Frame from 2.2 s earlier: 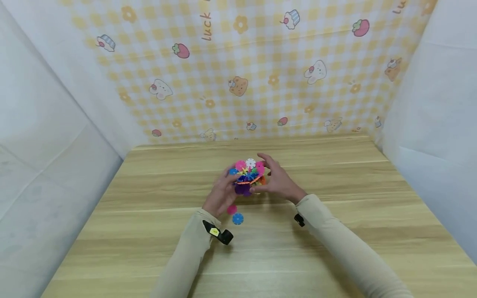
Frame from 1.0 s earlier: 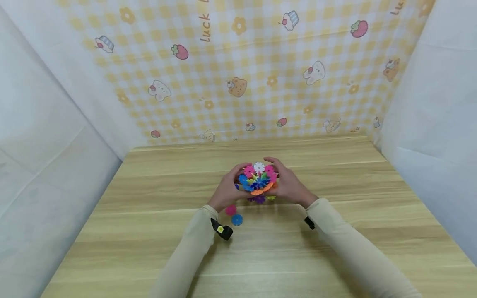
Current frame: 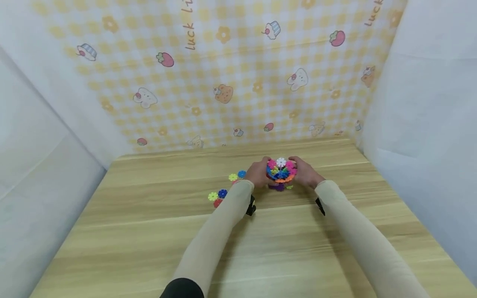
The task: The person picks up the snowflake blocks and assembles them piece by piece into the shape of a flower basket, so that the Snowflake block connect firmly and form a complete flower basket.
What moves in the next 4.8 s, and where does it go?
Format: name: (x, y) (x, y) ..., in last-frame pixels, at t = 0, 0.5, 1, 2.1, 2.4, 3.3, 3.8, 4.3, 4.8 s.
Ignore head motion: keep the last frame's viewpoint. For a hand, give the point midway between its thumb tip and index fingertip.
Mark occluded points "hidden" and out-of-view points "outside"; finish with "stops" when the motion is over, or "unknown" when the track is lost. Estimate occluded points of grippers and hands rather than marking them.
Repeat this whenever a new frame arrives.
pink snowflake block: (220, 216) (220, 216) (220, 216) (232, 201) (233, 199) (213, 196) (211, 191) (214, 190) (216, 195)
light blue snowflake block: (226, 225) (226, 225) (226, 225) (243, 200) (242, 201) (221, 194) (219, 190) (223, 190) (224, 194)
red snowflake block: (218, 203) (218, 203) (218, 203) (218, 203) (218, 203) (218, 203) (218, 203) (227, 211) (238, 192)
left hand: (273, 171) (216, 195) (218, 217) (233, 204) (234, 204) (213, 197) (212, 193) (215, 193) (217, 197)
right hand: (286, 171) (275, 184) (226, 224) (240, 199) (240, 200) (227, 204) (216, 210) (222, 215) (237, 194)

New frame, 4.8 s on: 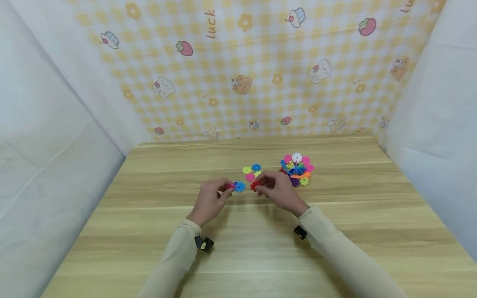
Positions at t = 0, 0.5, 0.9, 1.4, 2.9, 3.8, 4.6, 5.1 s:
pink snowflake block: (231, 188) (238, 189) (239, 192) (238, 197) (230, 197) (231, 193) hidden hidden
light blue snowflake block: (239, 187) (245, 189) (247, 194) (247, 199) (236, 194) (236, 189) (219, 186) hidden
red snowflake block: (254, 186) (254, 189) (255, 193) (256, 196) (245, 193) (245, 188) (227, 182) (227, 184)
yellow snowflake block: (259, 174) (259, 174) (259, 174) (259, 174) (259, 178) (253, 191) (236, 186) (236, 185)
left hand: (232, 190) (238, 193) (238, 195) (244, 200) (244, 198) (244, 191) (229, 183) (226, 186)
right hand: (252, 188) (250, 192) (251, 197) (250, 202) (258, 180) (252, 190) (239, 182) (235, 191)

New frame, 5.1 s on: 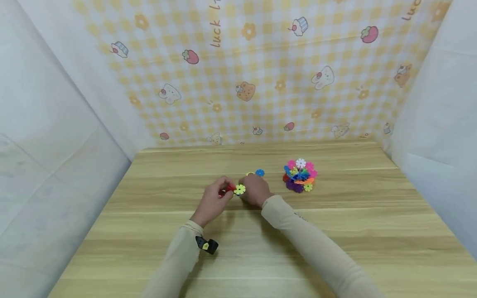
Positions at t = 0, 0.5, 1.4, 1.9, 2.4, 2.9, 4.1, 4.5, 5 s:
red snowflake block: (230, 189) (232, 193) (238, 198) (235, 200) (223, 190) hidden (228, 189) (230, 190) (229, 194)
dark blue snowflake block: (246, 195) (251, 197) (254, 196) (251, 195) (241, 186) (245, 186) (244, 184) (246, 186) (245, 189)
left hand: (230, 190) (241, 194) (248, 199) (249, 199) (239, 187) (243, 186) (242, 185) (245, 187) (245, 193)
right hand: (239, 195) (248, 196) (251, 197) (248, 198) (237, 200) (233, 193) (249, 185) (251, 186) (250, 190)

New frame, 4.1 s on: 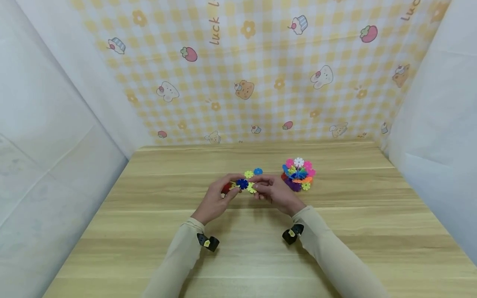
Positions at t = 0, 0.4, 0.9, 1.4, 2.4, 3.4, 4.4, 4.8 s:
pink snowflake block: hidden hidden hidden hidden hidden (227, 209) (215, 219) (216, 220)
yellow snowflake block: (233, 185) (236, 187) (235, 190) (230, 194) (229, 198) (227, 195) hidden hidden
dark blue snowflake block: (242, 183) (245, 185) (244, 188) (238, 191) (237, 194) (233, 189) (223, 189) (223, 191)
yellow snowflake block: (252, 188) (254, 188) (250, 191) (246, 195) (245, 198) (242, 191) (232, 189) (232, 188)
pink snowflake block: (251, 181) (251, 181) (251, 181) (251, 181) (249, 182) (251, 191) (242, 189) (241, 189)
left hand: (241, 184) (243, 186) (243, 192) (239, 194) (244, 200) (241, 193) (237, 186) (239, 186)
right hand: (248, 184) (249, 185) (249, 189) (252, 185) (245, 187) (246, 196) (245, 183) (247, 176)

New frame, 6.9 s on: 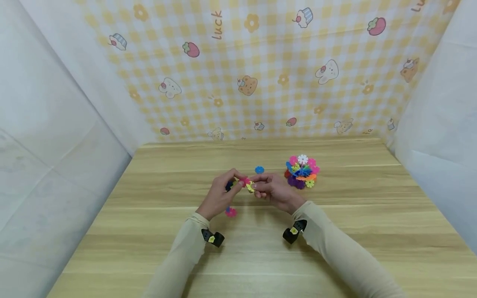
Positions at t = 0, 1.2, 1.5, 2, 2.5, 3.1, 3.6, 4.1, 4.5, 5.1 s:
pink snowflake block: (232, 212) (226, 211) (227, 212) (227, 210) (226, 206) (229, 208) (233, 210) (232, 206) (247, 196) (273, 167)
light blue snowflake block: (228, 209) (223, 208) (224, 208) (224, 206) (223, 203) (226, 204) (229, 205) (229, 203) (248, 184) (273, 160)
red snowflake block: hidden hidden hidden hidden hidden hidden hidden hidden (240, 174) (274, 151)
yellow snowflake block: hidden hidden hidden hidden hidden hidden hidden hidden (245, 168) (280, 147)
dark blue snowflake block: (230, 185) (225, 185) (226, 185) (223, 184) (222, 183) (224, 184) (227, 183) (234, 179) (252, 163) (289, 142)
yellow snowflake block: hidden (232, 182) (232, 183) (230, 181) (231, 181) (231, 181) (235, 179) (239, 177) (260, 162) (296, 147)
pink snowflake block: (245, 180) (240, 178) (241, 178) (239, 178) (238, 179) (240, 179) (243, 178) (248, 175) (268, 163) (303, 150)
yellow snowflake block: (250, 186) (248, 185) (248, 185) (246, 184) (246, 185) (248, 186) (251, 184) (255, 182) (275, 167) (305, 158)
light blue snowflake block: (259, 170) (261, 170) (261, 170) (260, 176) (258, 186) (258, 186) (259, 187) (263, 185) (279, 177) (302, 167)
left hand: (243, 182) (241, 180) (242, 181) (240, 180) (240, 180) (241, 179) (242, 179) (249, 175) (254, 164) (272, 170)
right hand: (247, 184) (258, 172) (258, 173) (257, 178) (255, 187) (256, 188) (253, 190) (251, 187) (273, 171) (303, 163)

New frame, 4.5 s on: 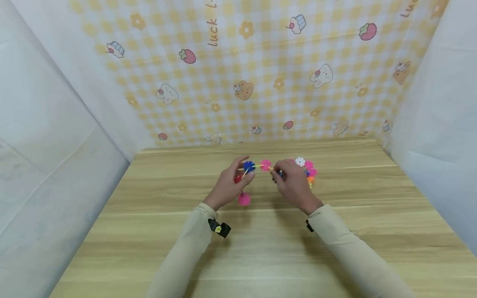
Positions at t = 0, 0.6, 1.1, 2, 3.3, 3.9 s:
multicolored snowflake block basket: (305, 173) (305, 173) (305, 173) (305, 173) (268, 181) (263, 179)
pink snowflake block: (244, 199) (270, 170) (289, 163) (291, 164) (256, 173) (251, 172)
light blue snowflake block: (245, 188) (270, 163) (286, 159) (290, 160) (255, 169) (250, 168)
red snowflake block: (238, 177) (271, 154) (287, 152) (290, 154) (255, 163) (250, 162)
yellow snowflake block: (242, 171) (277, 150) (295, 149) (298, 151) (262, 159) (257, 159)
dark blue snowflake block: (249, 166) (285, 145) (304, 146) (306, 148) (269, 156) (264, 155)
yellow snowflake block: (257, 166) (292, 150) (311, 150) (313, 152) (277, 159) (272, 158)
pink snowflake block: (265, 166) (299, 152) (318, 152) (321, 156) (284, 161) (279, 160)
yellow snowflake block: (271, 170) (301, 161) (318, 159) (320, 163) (286, 167) (280, 166)
light blue snowflake block: (276, 180) (299, 170) (315, 164) (318, 168) (286, 174) (281, 171)
left hand: (251, 167) (269, 173) (282, 163) (285, 166) (250, 176) (245, 174)
right hand: (270, 174) (299, 165) (319, 161) (320, 168) (287, 176) (280, 174)

